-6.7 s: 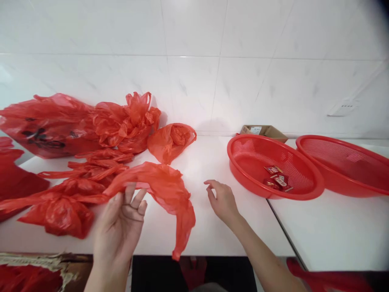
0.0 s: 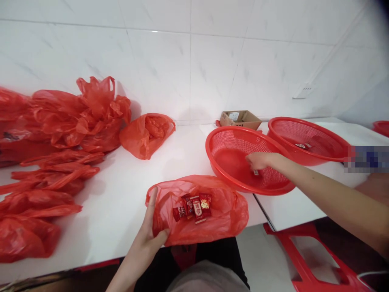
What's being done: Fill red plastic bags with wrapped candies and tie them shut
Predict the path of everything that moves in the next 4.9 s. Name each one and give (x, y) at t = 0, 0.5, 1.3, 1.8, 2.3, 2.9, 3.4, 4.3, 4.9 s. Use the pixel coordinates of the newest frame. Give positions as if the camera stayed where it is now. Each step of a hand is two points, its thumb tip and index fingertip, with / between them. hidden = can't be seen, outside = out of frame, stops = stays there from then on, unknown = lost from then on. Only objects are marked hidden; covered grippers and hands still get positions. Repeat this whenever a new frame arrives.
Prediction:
red plastic bag: (198, 211) (199, 209) (182, 222) (145, 218) (158, 202) (162, 197) (167, 197) (174, 192) (173, 188)
left hand: (169, 221)/(153, 190) (163, 220)/(152, 193) (57, 217)/(68, 214) (22, 151)/(29, 130) (162, 141)/(158, 157) (153, 175)/(162, 176) (150, 171)/(162, 157) (164, 171)/(163, 174) (154, 175)/(152, 179)

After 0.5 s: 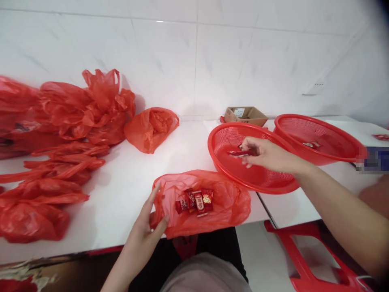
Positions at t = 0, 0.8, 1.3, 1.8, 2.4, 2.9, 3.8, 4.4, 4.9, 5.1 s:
red plastic bag: (201, 203) (185, 213) (150, 206) (162, 193) (165, 189) (170, 189) (176, 186) (175, 182) (172, 182) (171, 185)
left hand: (166, 211)/(155, 185) (67, 202)/(76, 199) (34, 135)/(40, 114) (167, 133)/(163, 149) (157, 167)/(166, 169) (154, 163)/(166, 150) (167, 165)/(166, 168) (157, 168)/(155, 173) (136, 175)/(139, 180) (128, 190)/(134, 197)

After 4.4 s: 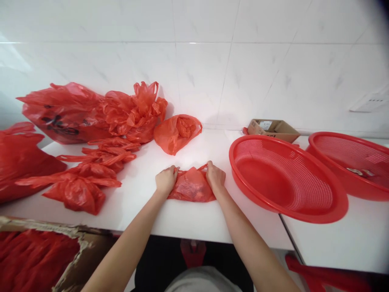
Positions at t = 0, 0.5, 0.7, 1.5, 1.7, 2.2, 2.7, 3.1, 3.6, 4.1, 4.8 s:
red plastic bag: (192, 185) (189, 185) (188, 187) (195, 186) (191, 186) (18, 200) (14, 215) outside (51, 275) (44, 271) (14, 276)
tied red plastic bag: (77, 193) (77, 193) (77, 193) (77, 193) (77, 193) (77, 193) (77, 193) (77, 193) (77, 193) (77, 193) (65, 187)
left hand: (178, 169)/(174, 173) (159, 172)/(161, 177) (152, 184)/(155, 191) (185, 178)/(184, 173) (191, 173)/(188, 174) outside/(6, 177) outside outside (28, 247)/(32, 248) (18, 240)/(15, 242) (37, 187)/(43, 182)
right hand: (211, 169)/(207, 168) (217, 168)/(215, 166) (216, 167)/(214, 166) (216, 164)/(211, 164) (217, 164)/(214, 161) (211, 167)/(211, 165) (211, 168)/(211, 167) stops

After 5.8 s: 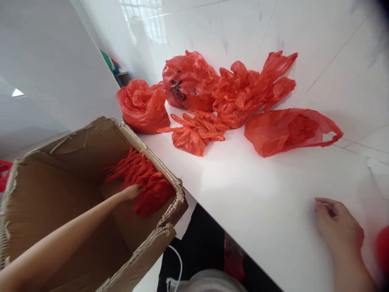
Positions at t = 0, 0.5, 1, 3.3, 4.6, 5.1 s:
tied red plastic bag: (201, 127) (201, 127) (201, 127) (201, 127) (137, 203) (147, 200)

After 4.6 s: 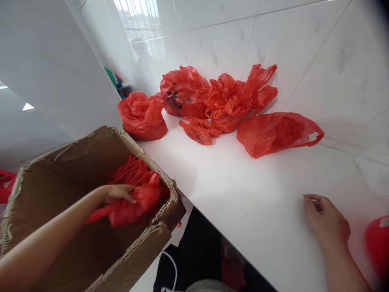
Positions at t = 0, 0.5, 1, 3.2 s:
tied red plastic bag: (134, 204) (143, 202) (151, 201) hidden
right hand: (307, 200)/(306, 200) (308, 201)/(307, 201) (277, 196)/(275, 194) (182, 200)/(169, 189)

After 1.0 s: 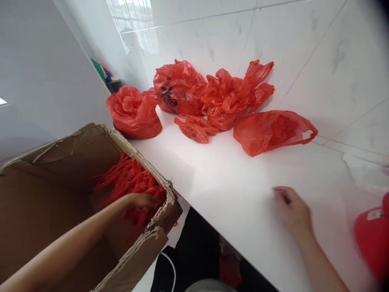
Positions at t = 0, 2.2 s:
left hand: (156, 193)/(154, 193) (137, 143)/(136, 141)
right hand: (274, 194)/(271, 191) (180, 202)/(165, 191)

